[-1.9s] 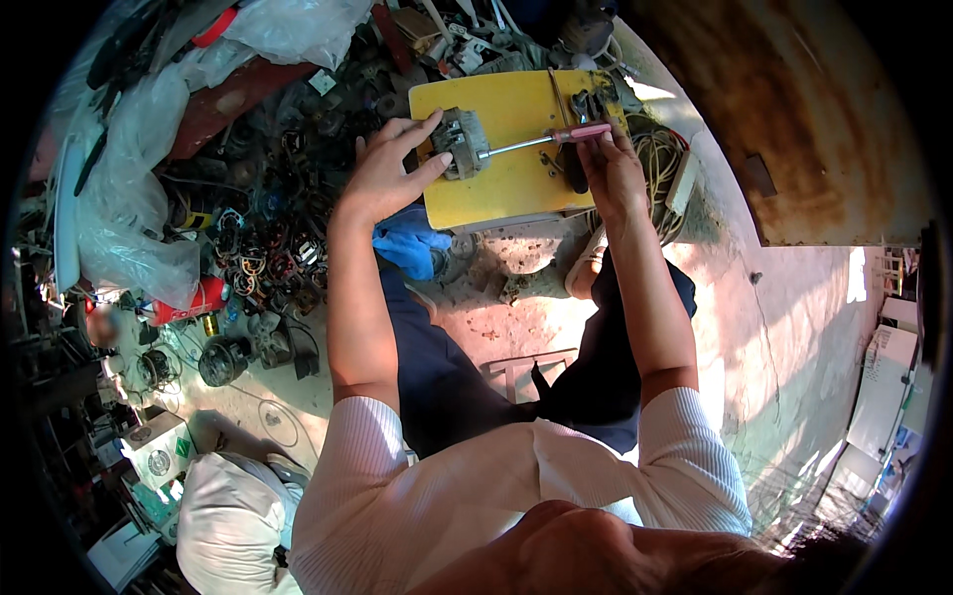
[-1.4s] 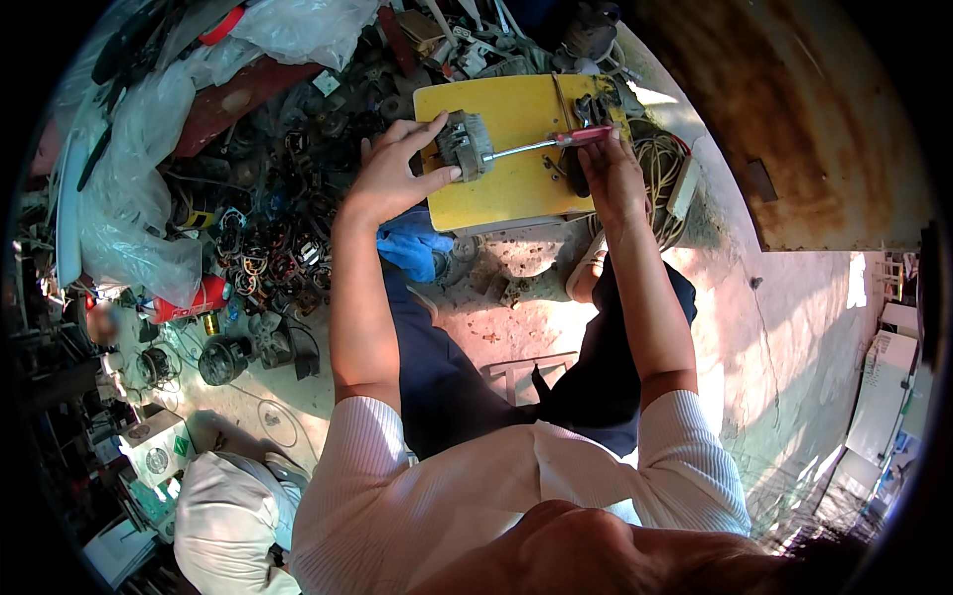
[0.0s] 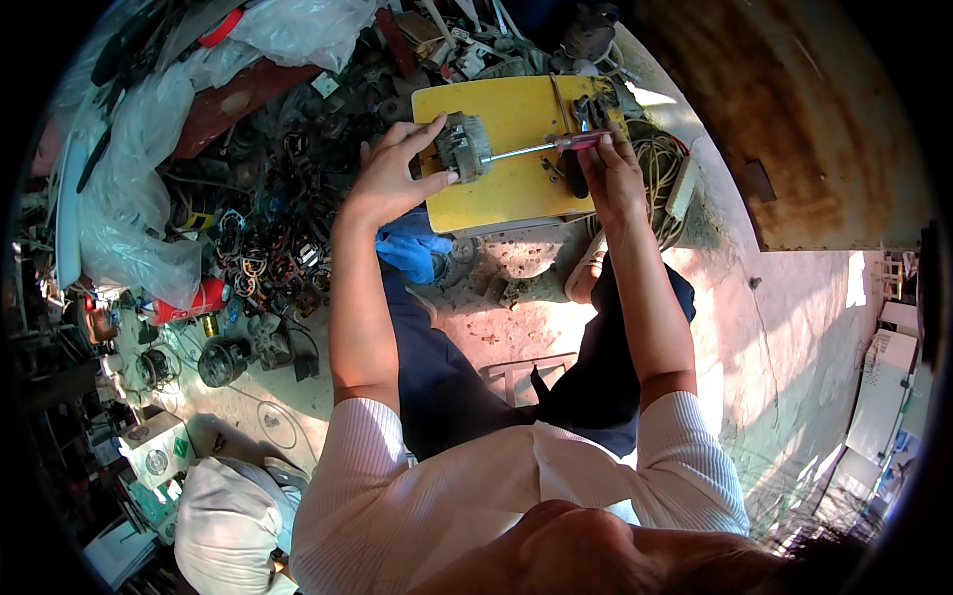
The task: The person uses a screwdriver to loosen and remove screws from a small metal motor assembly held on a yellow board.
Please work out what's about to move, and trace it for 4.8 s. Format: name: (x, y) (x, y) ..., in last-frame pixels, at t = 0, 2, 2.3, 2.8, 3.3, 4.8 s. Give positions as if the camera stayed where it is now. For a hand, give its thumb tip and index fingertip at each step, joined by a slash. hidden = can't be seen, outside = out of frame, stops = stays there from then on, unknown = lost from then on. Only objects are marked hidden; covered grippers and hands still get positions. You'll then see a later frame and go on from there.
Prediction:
red-handled socket screwdriver: (551, 146) (520, 126) (498, 142) stops
left hand: (449, 180)/(442, 118) (445, 176)/(440, 124) (447, 184)/(442, 165) (446, 179)/(442, 168) (447, 175)/(440, 164) (455, 176)/(447, 143)
right hand: (605, 135)/(603, 123) (544, 152)/(558, 148) (515, 178)/(522, 166) (488, 166)/(493, 156) (487, 168)/(490, 156) (494, 165)/(495, 156)

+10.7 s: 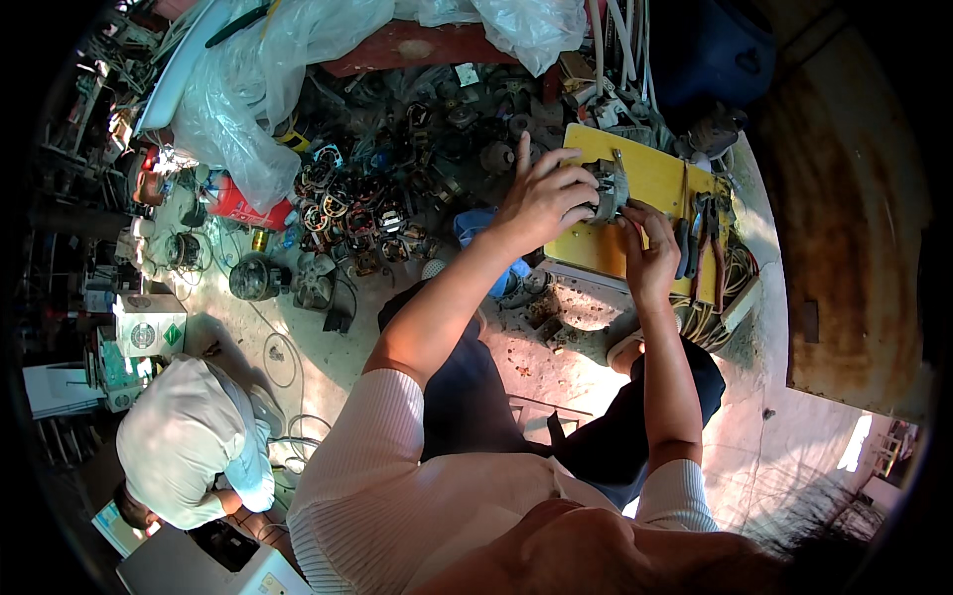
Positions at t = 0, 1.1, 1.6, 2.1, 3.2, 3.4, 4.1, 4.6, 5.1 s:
red-handled socket screwdriver: (630, 198) (628, 202) (677, 192) (685, 221) (666, 212) stops
left hand: (585, 214)/(585, 203) (589, 224)/(584, 153) (590, 225)/(589, 151) (589, 190)/(574, 160) (587, 209)/(577, 148) stops
right hand: (629, 221)/(629, 210) (624, 236)/(641, 232) (695, 216)/(690, 209) (737, 226)/(718, 230) (711, 209)/(698, 214) (712, 212)/(702, 217) (717, 222)/(713, 210) stops

